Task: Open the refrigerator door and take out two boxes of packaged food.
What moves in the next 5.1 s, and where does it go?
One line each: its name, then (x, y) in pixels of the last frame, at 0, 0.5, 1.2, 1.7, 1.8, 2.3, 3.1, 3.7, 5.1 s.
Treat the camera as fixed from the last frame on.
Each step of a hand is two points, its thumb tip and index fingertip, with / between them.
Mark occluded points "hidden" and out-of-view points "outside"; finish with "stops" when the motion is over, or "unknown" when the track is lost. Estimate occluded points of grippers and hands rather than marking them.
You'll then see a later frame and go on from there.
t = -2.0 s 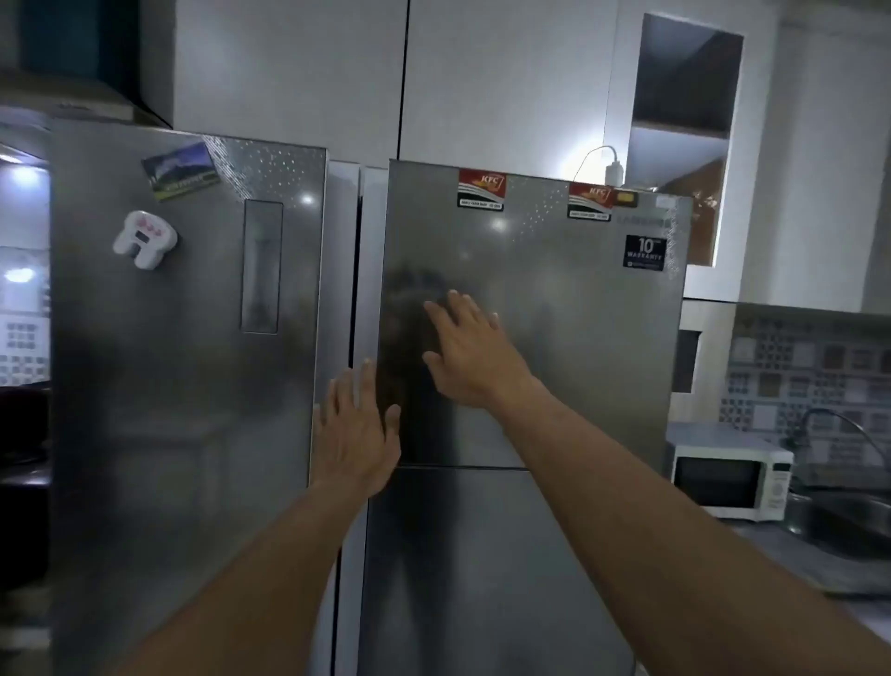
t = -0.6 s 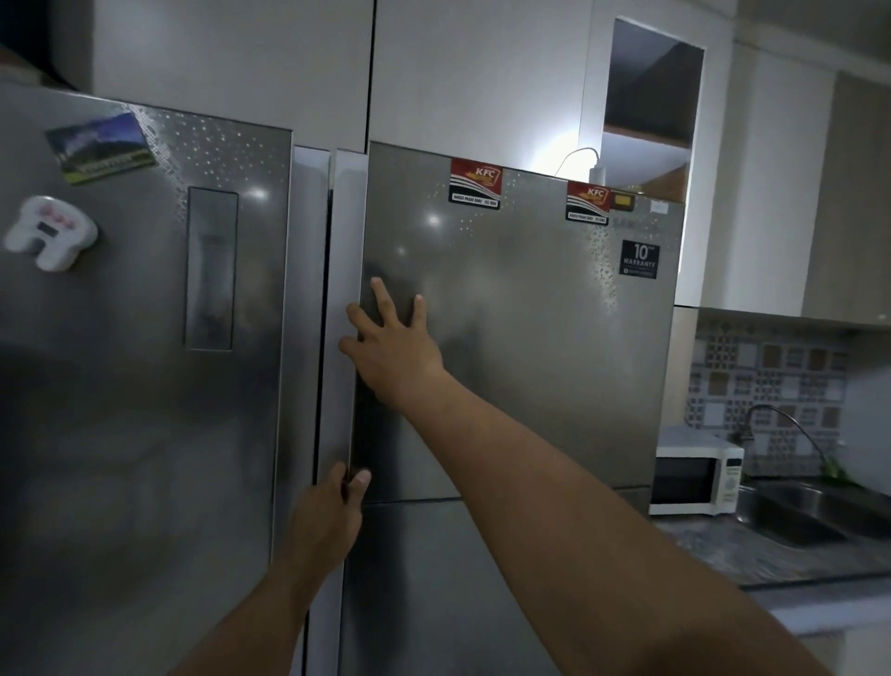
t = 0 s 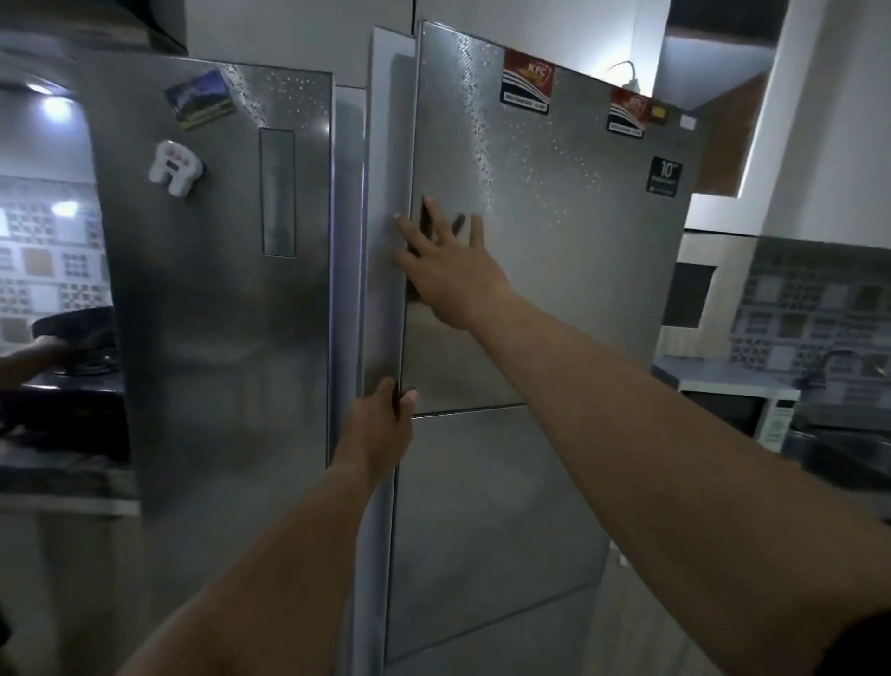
stainless steel refrigerator door with stickers: (515, 390) (543, 422) (610, 473) (656, 483) (671, 493) (734, 469) stops
left hand: (411, 390)/(397, 413) (432, 465)/(433, 475) (533, 502)/(519, 418) (625, 534)/(613, 442) (668, 553)/(656, 456) (771, 530)/(710, 431) outside/(855, 406) outside/(854, 397) outside/(885, 391)
right hand: (433, 279)/(397, 241) (500, 305)/(476, 239) (605, 357)/(701, 222) (824, 442)/outside (774, 467)/(841, 371) (886, 527)/outside outside outside outside

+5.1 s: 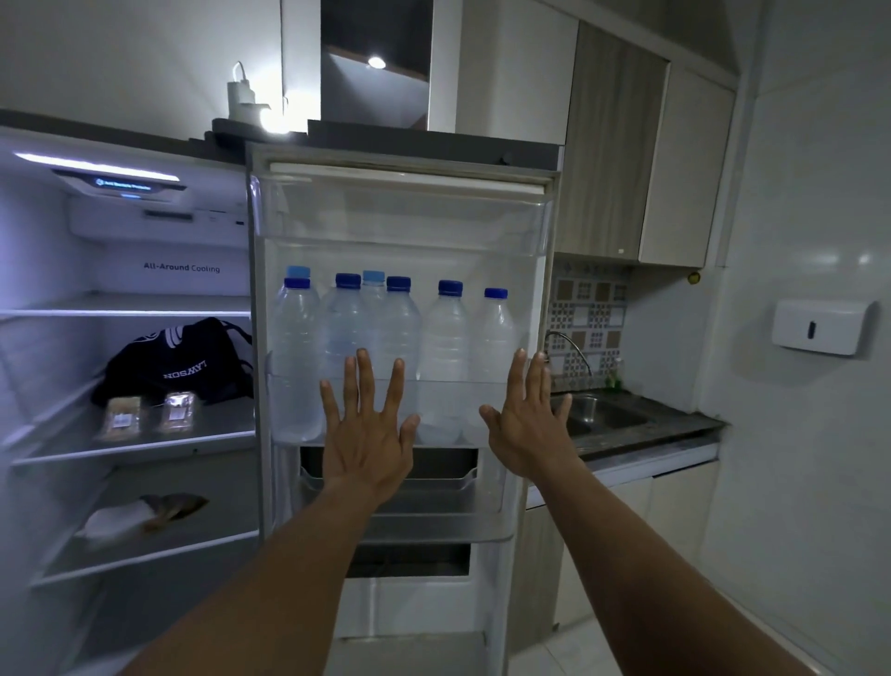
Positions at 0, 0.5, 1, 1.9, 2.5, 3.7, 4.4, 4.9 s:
clear plastic sandwich box: (121, 417) (121, 417) (121, 417) (121, 417) (121, 417) (117, 402) (79, 385) outside
clear plastic sandwich box: (178, 411) (178, 411) (178, 411) (178, 411) (178, 411) (189, 398) (151, 383) (105, 404)
left hand: (413, 412)/(388, 362) (355, 385)/(326, 326) (114, 385)/(88, 329) (84, 395)/(75, 363) (141, 403)/(132, 384) (142, 417)/(121, 390) (98, 411)/(77, 370) (7, 443)/outside
right hand: (483, 403)/(525, 352) (407, 362)/(436, 301) (172, 354)/(192, 296) (135, 383)/(158, 352) (167, 393)/(186, 376) (160, 417)/(192, 389) (119, 403)/(167, 365) (68, 435)/(133, 374)

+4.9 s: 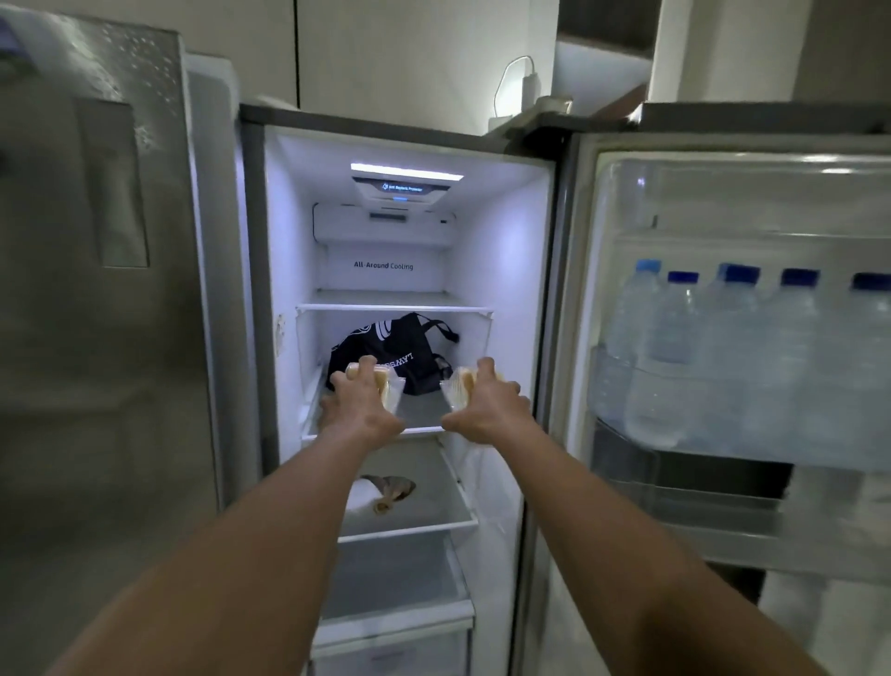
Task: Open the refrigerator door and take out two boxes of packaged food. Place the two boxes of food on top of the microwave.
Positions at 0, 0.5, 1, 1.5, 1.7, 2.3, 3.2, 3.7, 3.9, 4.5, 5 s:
clear plastic sandwich box: (379, 389) (423, 393) (610, 443) outside outside outside outside outside (848, 365) (730, 345) (662, 342)
clear plastic sandwich box: (465, 393) (565, 415) outside outside outside outside outside outside outside (781, 339) (704, 338)
left hand: (401, 425)/(375, 368) (446, 447)/(417, 366) (666, 534)/(617, 405) outside outside outside outside outside (876, 388)/(846, 353) (748, 362)/(727, 336) (678, 353)/(660, 331)
right hand: (447, 421)/(481, 364) (530, 456)/(579, 373) (814, 604)/outside outside outside outside outside outside outside (768, 353)/(772, 327) (693, 350)/(696, 332)

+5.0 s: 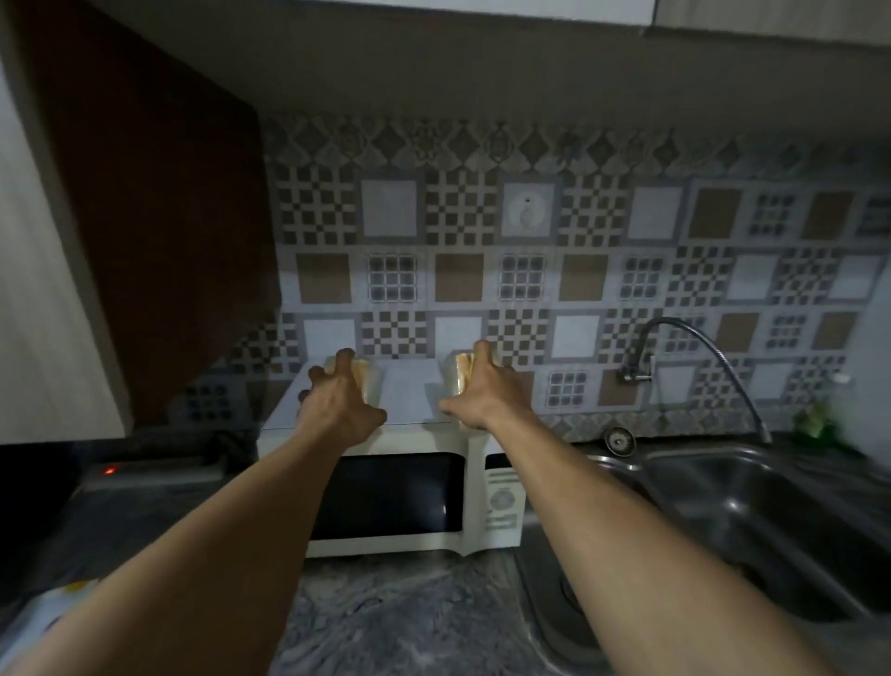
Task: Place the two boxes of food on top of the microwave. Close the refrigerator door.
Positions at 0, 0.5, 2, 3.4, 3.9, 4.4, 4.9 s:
clear plastic sandwich box: (466, 376) (427, 370) (422, 376) stops
left hand: (388, 416)/(355, 353) (383, 392)/(358, 351) (349, 333)/(330, 306) unknown
right hand: (438, 407)/(471, 353) (410, 391)/(435, 349) (400, 337)/(430, 302) outside unknown

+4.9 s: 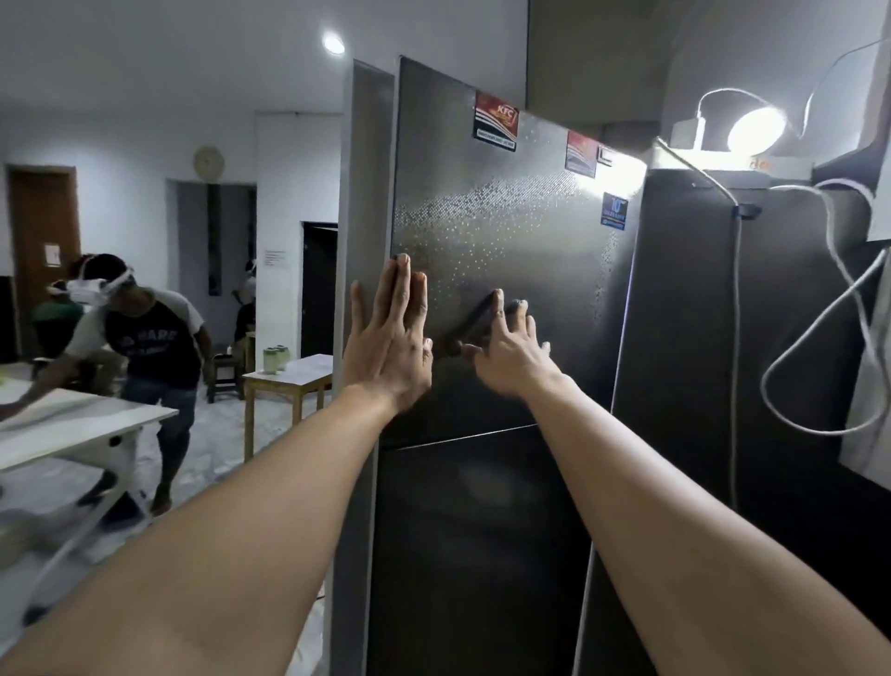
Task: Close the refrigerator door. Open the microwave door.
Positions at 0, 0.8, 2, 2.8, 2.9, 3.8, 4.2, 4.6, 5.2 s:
stainless steel refrigerator door with stickers: (487, 425) (480, 388) (548, 401) (621, 426) (634, 426) (693, 448) (693, 430) (693, 430) hidden
left hand: (427, 338)/(416, 272) (405, 322)/(396, 287) (469, 313)/(460, 285) (507, 323)/(508, 299) (513, 321)/(515, 297) (547, 329)/(549, 303) (543, 338)/(556, 315) (544, 359)/(568, 333) (638, 494)/(705, 457)
right hand: (465, 343)/(501, 290) (440, 328)/(451, 290) (480, 319)/(485, 292) (517, 322)/(528, 293) (523, 322)/(533, 293) (549, 334)/(554, 303) (543, 339)/(560, 311) (543, 374)/(571, 344) (615, 537)/(706, 514)

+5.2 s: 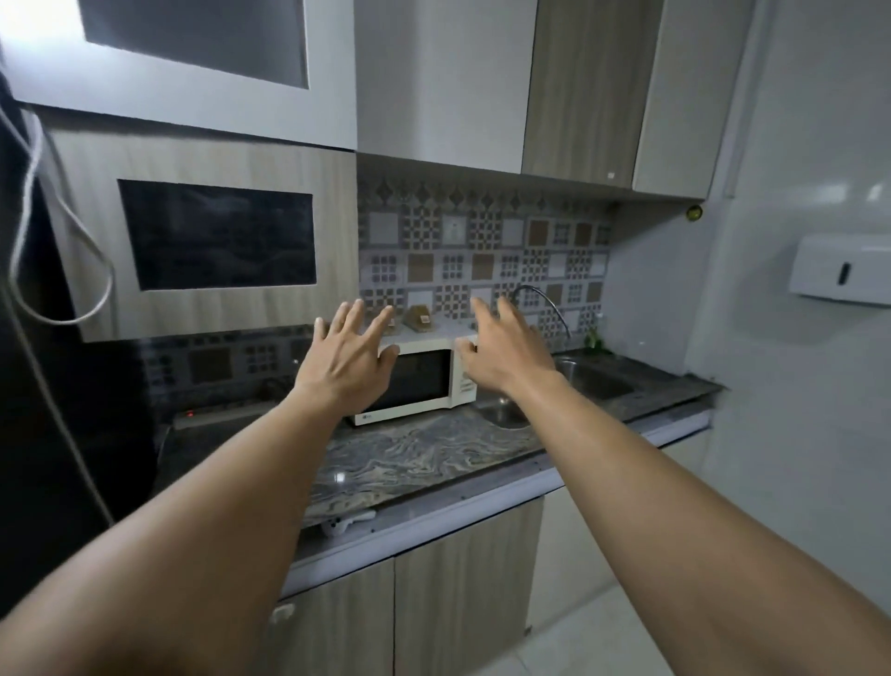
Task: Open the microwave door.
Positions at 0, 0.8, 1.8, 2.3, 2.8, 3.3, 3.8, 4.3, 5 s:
left hand: (394, 342)/(387, 301) (482, 331)/(476, 311) (456, 342)/(448, 331) (460, 359)/(460, 362) (460, 356)/(463, 364) (460, 356)/(464, 363) (462, 360)/(464, 369) (451, 347)/(449, 353) (450, 340)/(435, 352)
right hand: (466, 337)/(478, 295) (520, 331)/(525, 309) (475, 334)/(468, 320) (472, 340)/(462, 328) (471, 340)/(461, 328) (471, 337)/(460, 327) (471, 338)/(461, 328) (473, 341)/(461, 328) (462, 339)/(458, 337)

